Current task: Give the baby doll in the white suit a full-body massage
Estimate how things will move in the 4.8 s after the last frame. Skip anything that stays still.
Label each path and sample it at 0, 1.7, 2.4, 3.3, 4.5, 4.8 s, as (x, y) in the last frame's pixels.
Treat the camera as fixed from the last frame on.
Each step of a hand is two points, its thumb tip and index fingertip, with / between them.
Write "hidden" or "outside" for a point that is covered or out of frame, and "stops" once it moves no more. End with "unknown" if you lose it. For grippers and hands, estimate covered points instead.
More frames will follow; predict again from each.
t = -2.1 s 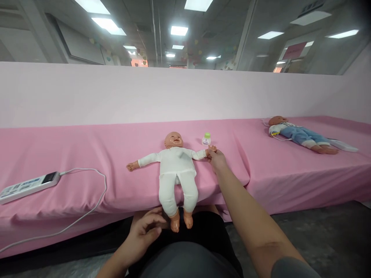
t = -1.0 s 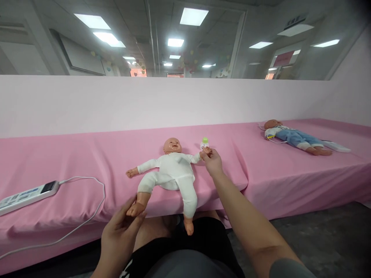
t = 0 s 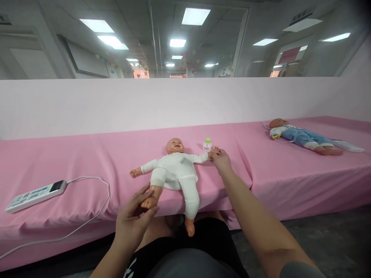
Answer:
left hand: (157, 206)/(152, 192) (163, 225)/(159, 211) (173, 178)/(168, 167) (158, 223)/(155, 210) (163, 214)/(161, 199) (160, 235)/(157, 221)

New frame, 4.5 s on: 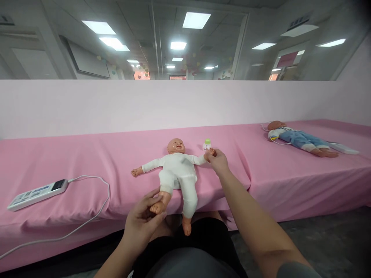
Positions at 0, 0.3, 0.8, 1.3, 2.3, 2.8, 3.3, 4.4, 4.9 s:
left hand: (164, 212)/(162, 198) (160, 233)/(158, 219) (169, 187)/(163, 176) unknown
right hand: (206, 153)/(208, 153) (213, 156)/(214, 160) (191, 158)/(190, 153) (188, 160)/(188, 157) (199, 153)/(200, 150) (185, 164)/(184, 160) (212, 158)/(215, 157) (185, 169)/(179, 166) (212, 156)/(216, 157)

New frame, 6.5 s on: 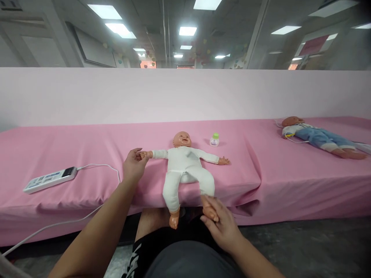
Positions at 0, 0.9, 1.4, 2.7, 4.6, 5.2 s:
left hand: (149, 155)/(142, 149) (152, 149)/(155, 153) (154, 148)/(154, 153) (148, 150)/(149, 152) (167, 151)/(167, 150) unknown
right hand: (204, 219)/(205, 197) (203, 184)/(204, 168) (204, 220)/(201, 201) (198, 224)/(195, 209) (201, 205)/(200, 188) (195, 187)/(196, 171)

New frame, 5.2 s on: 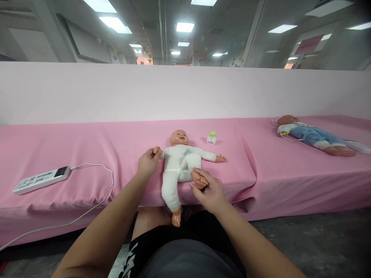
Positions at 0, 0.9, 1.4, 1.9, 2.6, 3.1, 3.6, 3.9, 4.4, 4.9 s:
right hand: (192, 186)/(193, 170) (197, 199)/(196, 182) (188, 173)/(190, 160) (192, 213)/(190, 196) (183, 177)/(183, 162) (196, 199)/(193, 181) (197, 217)/(194, 199) (194, 192)/(193, 175) (195, 186)/(194, 171) (201, 224)/(195, 204)

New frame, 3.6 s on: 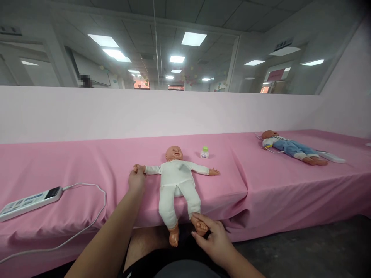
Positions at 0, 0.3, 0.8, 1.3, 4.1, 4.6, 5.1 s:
right hand: (196, 234)/(192, 214) (191, 205)/(190, 189) (191, 200)/(190, 185) (200, 241)/(193, 219) (186, 165)/(186, 161) (187, 168)/(193, 157) (185, 170)/(189, 164)

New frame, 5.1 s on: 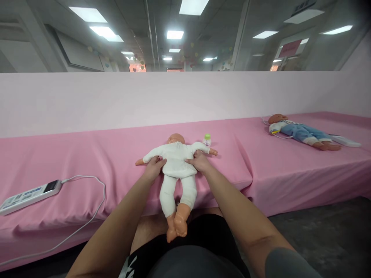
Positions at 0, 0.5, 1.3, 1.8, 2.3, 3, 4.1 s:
left hand: (166, 158)/(165, 157) (160, 167)/(159, 164) (161, 173)/(159, 166) (170, 158)/(168, 151) (168, 159)/(165, 153) (178, 182)/(180, 173) (180, 169)/(180, 164)
right hand: (185, 160)/(190, 153) (194, 162)/(195, 161) (197, 169)/(196, 166) (182, 161)/(186, 151) (182, 161)/(184, 152) (183, 184)/(182, 170) (176, 179)/(179, 161)

